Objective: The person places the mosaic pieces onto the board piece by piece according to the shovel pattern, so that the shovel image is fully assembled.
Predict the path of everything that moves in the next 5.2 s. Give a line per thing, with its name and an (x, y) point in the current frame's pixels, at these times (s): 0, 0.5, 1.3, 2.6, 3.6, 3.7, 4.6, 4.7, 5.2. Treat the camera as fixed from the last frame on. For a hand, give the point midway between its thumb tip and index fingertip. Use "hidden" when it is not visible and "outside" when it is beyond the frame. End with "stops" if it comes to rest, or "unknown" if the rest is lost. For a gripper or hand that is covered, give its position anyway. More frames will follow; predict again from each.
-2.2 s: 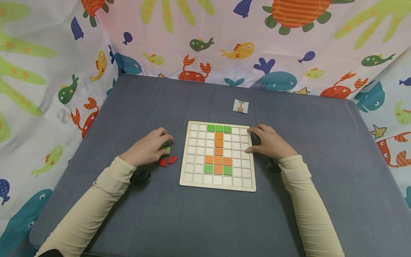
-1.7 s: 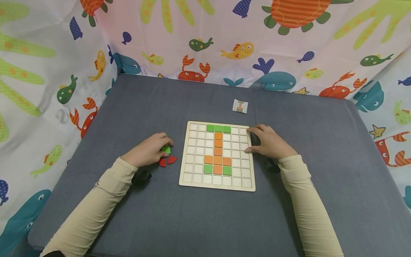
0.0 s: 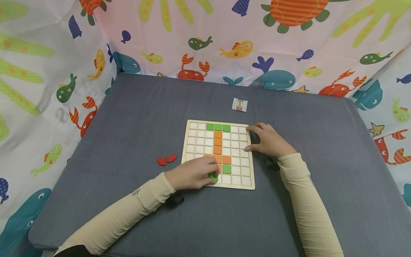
red quarter-circle mosaic tile: (161, 161) (161, 161) (161, 161) (162, 162) (174, 160) (178, 160) (203, 177) stops
left hand: (217, 180) (219, 180) (223, 182) (167, 163) (180, 163) (183, 163) (207, 179) stops

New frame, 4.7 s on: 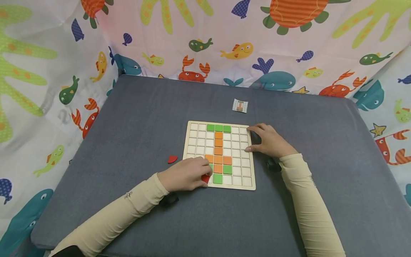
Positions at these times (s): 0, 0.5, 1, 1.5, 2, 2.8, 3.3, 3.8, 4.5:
red quarter-circle mosaic tile: (172, 159) (172, 159) (172, 159) (172, 159) (172, 159) (172, 159) (172, 159) (173, 158) (185, 152)
left hand: (209, 180) (210, 179) (212, 181) (211, 179) (213, 180) (201, 162) (172, 160) (175, 162) (190, 154)

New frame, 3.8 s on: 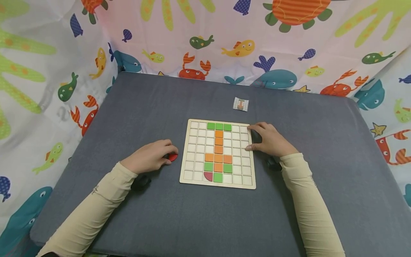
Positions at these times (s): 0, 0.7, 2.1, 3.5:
red quarter-circle mosaic tile: (173, 157) (186, 151) (228, 177) (228, 177)
left hand: (176, 160) (191, 152) (229, 180) (231, 180)

